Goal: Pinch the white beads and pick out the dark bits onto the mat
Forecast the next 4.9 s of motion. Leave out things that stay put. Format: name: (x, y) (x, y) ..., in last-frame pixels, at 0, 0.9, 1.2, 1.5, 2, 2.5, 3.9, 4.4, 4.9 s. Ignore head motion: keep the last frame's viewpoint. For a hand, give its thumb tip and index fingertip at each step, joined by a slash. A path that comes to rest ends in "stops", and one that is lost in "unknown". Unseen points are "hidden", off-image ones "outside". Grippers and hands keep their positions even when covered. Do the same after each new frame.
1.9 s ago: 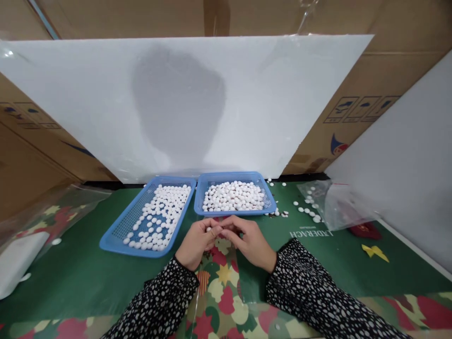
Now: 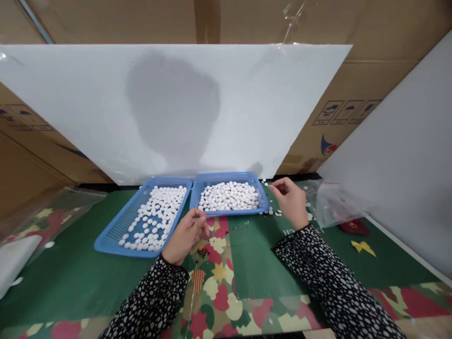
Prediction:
small white bead: hidden (217, 225) (247, 195) hidden hidden hidden hidden hidden hidden
small white bead: hidden hidden (213, 233) (215, 228) (217, 224) (217, 227) hidden hidden hidden
left hand: (209, 215)/(207, 221) (219, 221)/(217, 230) (220, 228)/(219, 218) (218, 224)/(219, 218) (218, 223)/(217, 221) (220, 225)/(215, 227) (221, 220)/(220, 218) (221, 221)/(219, 216) (208, 233)/(206, 220)
right hand: (270, 185)/(273, 187) (222, 229)/(222, 229) (252, 197)/(251, 199) (275, 183)/(277, 186) (223, 227)/(222, 230) (220, 229)/(221, 233) (268, 260)/(263, 271) (289, 305)/(280, 295) outside

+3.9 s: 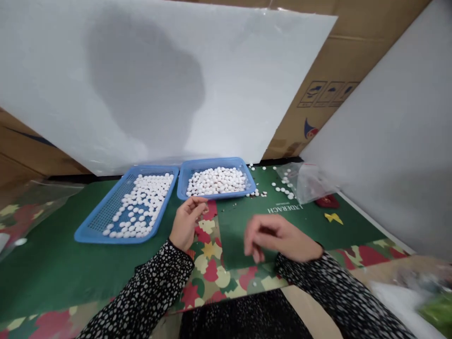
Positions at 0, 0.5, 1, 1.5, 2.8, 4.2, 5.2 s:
small white bead: hidden hidden hidden (192, 202) (198, 209) hidden hidden
left hand: (208, 203)/(207, 202) (207, 204)/(205, 200) (195, 216)/(192, 204) (196, 201)/(196, 198) (202, 209)/(199, 212) (152, 201)/(154, 192) (167, 193)/(167, 191)
right hand: (250, 234)/(246, 244) (271, 272)/(263, 265) outside (196, 237)/(197, 235) (205, 212)/(200, 211) (227, 168)/(225, 163) (252, 198)/(252, 199)

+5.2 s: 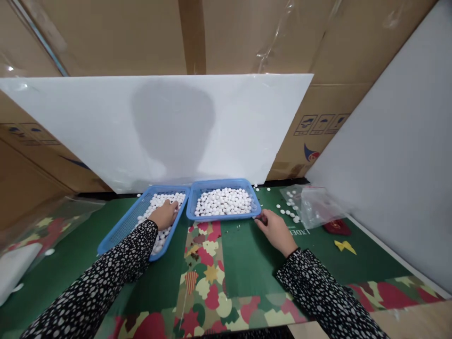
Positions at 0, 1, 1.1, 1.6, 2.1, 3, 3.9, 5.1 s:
small white bead: hidden hidden (167, 205) (210, 224) (212, 228) (215, 232) (215, 233) hidden
right hand: (257, 220)/(258, 221) (211, 251)/(206, 252) (213, 247)/(206, 249) (222, 228)/(221, 230) (223, 225)/(223, 226) (218, 233)/(221, 236) (218, 235)/(220, 238) (202, 218)/(202, 217)

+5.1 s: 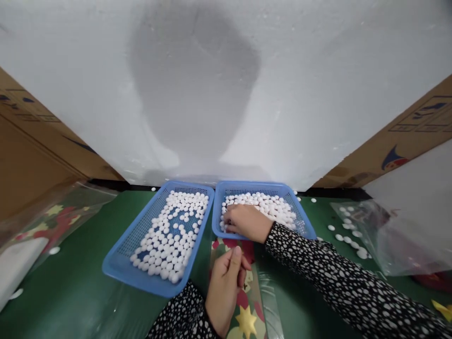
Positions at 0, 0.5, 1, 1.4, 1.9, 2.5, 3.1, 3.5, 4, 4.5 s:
small white bead: hidden (243, 249) (246, 253) (250, 254) (254, 258) (255, 261) (256, 270) (259, 263) (264, 255) (268, 246)
left hand: (239, 245)/(246, 270) (242, 246)/(248, 249) (253, 252)/(247, 252) (257, 253)/(250, 254) (261, 260)/(251, 256) (260, 259)/(256, 260) (261, 269)/(260, 270) (261, 266)/(258, 269) (239, 239)/(240, 227) unknown
right hand: (228, 227)/(228, 227) (245, 248)/(241, 246) (273, 260)/(272, 261) (266, 270)/(261, 272) (268, 261)/(268, 257) (263, 269)/(264, 271) (259, 274)/(259, 270) (261, 270)/(257, 269) (256, 224)/(247, 232) (271, 255)/(262, 239)

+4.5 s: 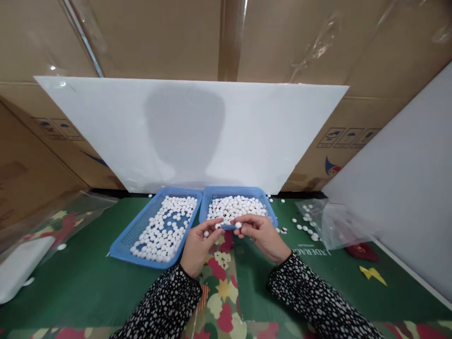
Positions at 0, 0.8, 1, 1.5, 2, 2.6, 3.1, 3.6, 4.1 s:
small white bead: hidden (222, 229) (221, 227) hidden hidden (224, 239) (230, 239) (228, 242) hidden
right hand: (239, 230)/(235, 222) (244, 229)/(242, 228) (245, 227)/(242, 224) (247, 216)/(242, 211) (231, 246)/(227, 250) (234, 239)/(230, 241) (235, 237)/(230, 237) (231, 242)/(226, 241) (242, 223)/(240, 219)

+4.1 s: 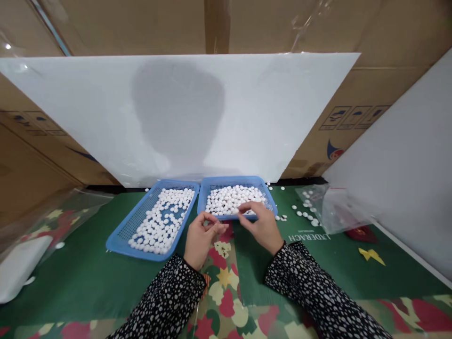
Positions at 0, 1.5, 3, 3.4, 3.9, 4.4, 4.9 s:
small white bead: hidden (225, 230) (228, 236) (232, 223) hidden hidden hidden
left hand: (223, 223)/(216, 222) (231, 230)/(222, 233) (224, 234)/(228, 240) (213, 223)/(214, 229) (209, 230)/(212, 232) (161, 225)/(164, 219) (179, 223)/(183, 213)
right hand: (239, 213)/(237, 210) (230, 229)/(226, 229) (228, 238)/(229, 236) (231, 230)/(232, 227) (225, 242)/(219, 248) (230, 239)/(226, 247) (232, 236)/(229, 243)

